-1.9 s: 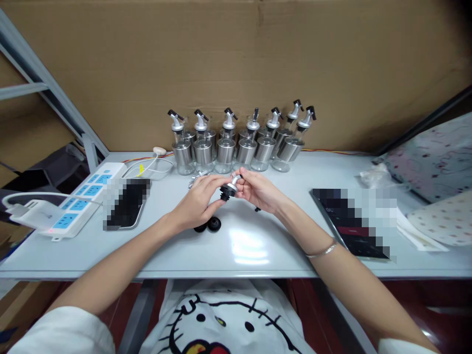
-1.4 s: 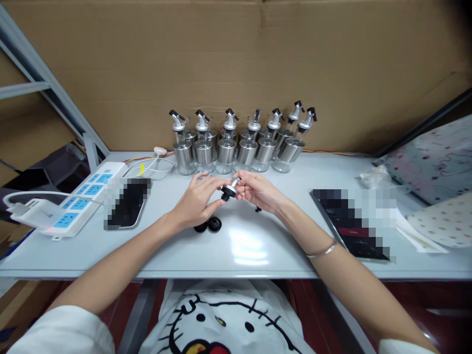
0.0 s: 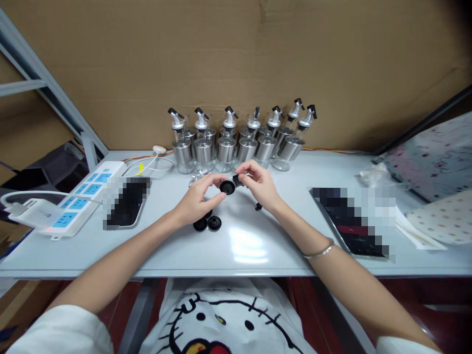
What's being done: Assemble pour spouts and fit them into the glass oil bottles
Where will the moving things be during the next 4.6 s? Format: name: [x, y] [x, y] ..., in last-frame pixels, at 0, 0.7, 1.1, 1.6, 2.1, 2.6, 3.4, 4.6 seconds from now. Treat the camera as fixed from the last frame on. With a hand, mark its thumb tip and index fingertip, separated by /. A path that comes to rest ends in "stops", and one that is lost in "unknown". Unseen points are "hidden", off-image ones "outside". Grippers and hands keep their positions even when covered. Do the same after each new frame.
silver pour spout: [233, 182] [228, 184] [225, 188] [224, 188] [223, 189] [224, 190] [224, 181] [225, 196]
black rubber stopper: [227, 187] [223, 188] [223, 192] [223, 192] [222, 194] [222, 195] [224, 187] [221, 199]
left hand: [224, 194]/[228, 181] [219, 194]/[221, 183] [221, 199]/[216, 199] [221, 199]/[216, 200] [218, 202]/[213, 202] [219, 201]/[213, 203] [221, 194]/[220, 188] [229, 202]/[232, 199]
right hand: [235, 176]/[236, 175] [226, 196]/[227, 183] [227, 199]/[225, 187] [227, 201]/[225, 189] [227, 203]/[229, 192] [227, 203]/[230, 192] [229, 196]/[231, 185] [255, 189]/[253, 190]

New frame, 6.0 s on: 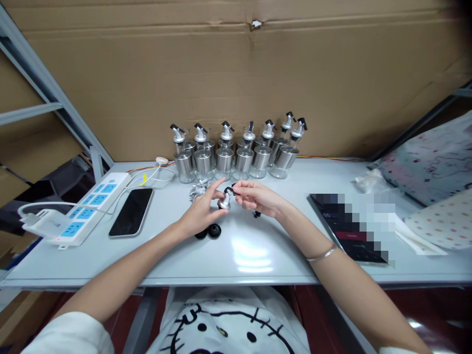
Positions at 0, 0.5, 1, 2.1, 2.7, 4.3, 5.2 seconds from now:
silver pour spout: [225, 201] [224, 199] [228, 199] [227, 203] [246, 179] hidden hidden
black rubber stopper: [221, 206] [221, 204] [224, 204] [224, 208] [243, 185] hidden hidden
black spout lever: [229, 190] [229, 189] [231, 189] [231, 194] [252, 176] hidden [264, 176]
left hand: [226, 211]/[226, 179] [227, 207]/[228, 185] [228, 209]/[229, 184] [232, 215]/[230, 190] [226, 207]/[230, 201] [229, 211]/[223, 181] [237, 222]/[233, 198]
right hand: [232, 189]/[238, 194] [232, 191]/[234, 194] [235, 191]/[231, 190] [230, 196]/[227, 200] [247, 163]/[247, 175] unknown

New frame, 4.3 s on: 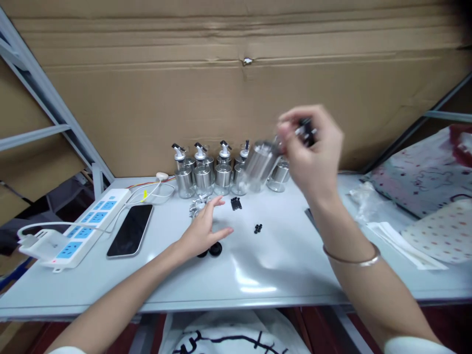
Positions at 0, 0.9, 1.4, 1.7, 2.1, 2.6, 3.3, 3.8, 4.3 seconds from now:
silver pour spout: hidden hidden [246, 179] [242, 183] [238, 188] [239, 191] [245, 185] [279, 157] [272, 156]
black rubber stopper: hidden hidden [245, 189] [242, 193] [237, 198] hidden hidden hidden hidden
black spout lever: hidden [261, 194] [246, 168] [241, 172] [236, 176] [240, 180] [247, 172] [283, 149] [273, 149]
glass oil bottle with steel sleeve: hidden [234, 218] [235, 219] [235, 218] [235, 220] [235, 220] [238, 215] [268, 188] [263, 184]
left hand: [229, 228]/[223, 197] [237, 239]/[232, 214] [237, 239]/[232, 213] [237, 239]/[231, 214] [237, 239]/[232, 214] [237, 240]/[231, 216] [238, 240]/[229, 207] [231, 237]/[231, 211] [231, 237]/[232, 212]

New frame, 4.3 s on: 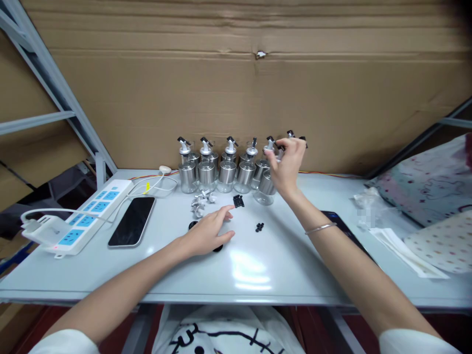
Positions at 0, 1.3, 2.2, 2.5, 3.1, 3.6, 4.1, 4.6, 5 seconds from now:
silver pour spout: hidden [199, 197] [220, 206] [225, 209] [230, 216] stops
small black spout cap: hidden hidden hidden hidden hidden [259, 220] [247, 212] [263, 256] [262, 271]
left hand: [232, 234]/[235, 210] [199, 194]/[194, 202] [214, 209]/[217, 210] [220, 213]/[222, 217] [222, 219]/[221, 222] stops
right hand: [270, 148]/[276, 143] [257, 180]/[258, 171] [249, 187]/[246, 187] [229, 202]/[229, 205] [242, 218]/[245, 220] [259, 222]/[259, 224] [248, 213]/[249, 216] [238, 201]/[242, 204] [266, 275]/[257, 265]

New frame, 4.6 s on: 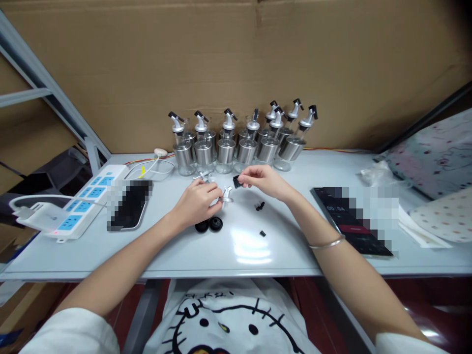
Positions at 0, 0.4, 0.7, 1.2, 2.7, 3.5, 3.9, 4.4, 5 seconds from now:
silver pour spout: [227, 195] [228, 197] [228, 197] [227, 194] [229, 195] [230, 195] [239, 188] stops
small black spout cap: [263, 233] [261, 247] [245, 224] [236, 178] [236, 185] [236, 184] [244, 175] [243, 175] [240, 178]
left hand: [219, 198]/[218, 200] [221, 199]/[220, 201] [220, 199]/[220, 202] [220, 196]/[220, 199] [220, 195]/[222, 198] [222, 197]/[223, 198] [217, 195]/[216, 197] [216, 201]/[209, 205] [218, 207]/[207, 209]
right hand: [237, 180]/[241, 183] [265, 251]/[257, 242] [250, 226]/[242, 233] [236, 179]/[235, 175] [234, 183]/[229, 188] [235, 180]/[226, 188] [240, 167]/[241, 182] [239, 169]/[244, 185] [237, 171]/[242, 187]

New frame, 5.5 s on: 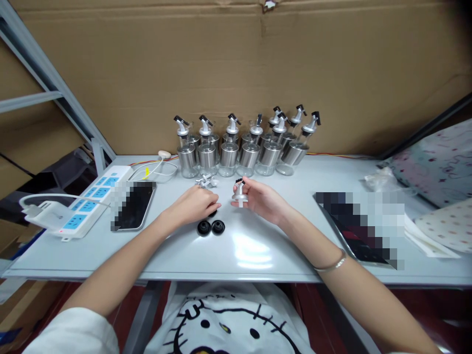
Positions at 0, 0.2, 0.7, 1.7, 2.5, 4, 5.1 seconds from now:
silver pour spout: [240, 195] [240, 195] [245, 192] [250, 178] [239, 181] [235, 186] [230, 194]
small black spout cap: [243, 183] [243, 183] [248, 181] [260, 169] [250, 176] hidden hidden
black rubber stopper: [212, 212] [219, 205] [228, 203] [236, 194] [232, 188] [230, 189] [228, 200]
left hand: [219, 204]/[208, 210] [223, 197]/[214, 206] [227, 192]/[219, 205] [230, 201]/[229, 199] [226, 195]/[227, 183] [228, 200]/[228, 184] [225, 207]/[220, 208]
right hand: [240, 176]/[245, 191] [241, 177]/[243, 191] [245, 175]/[242, 187] [260, 164]/[250, 172] [250, 171]/[241, 176] [232, 197]/[233, 189] [232, 207]/[233, 199]

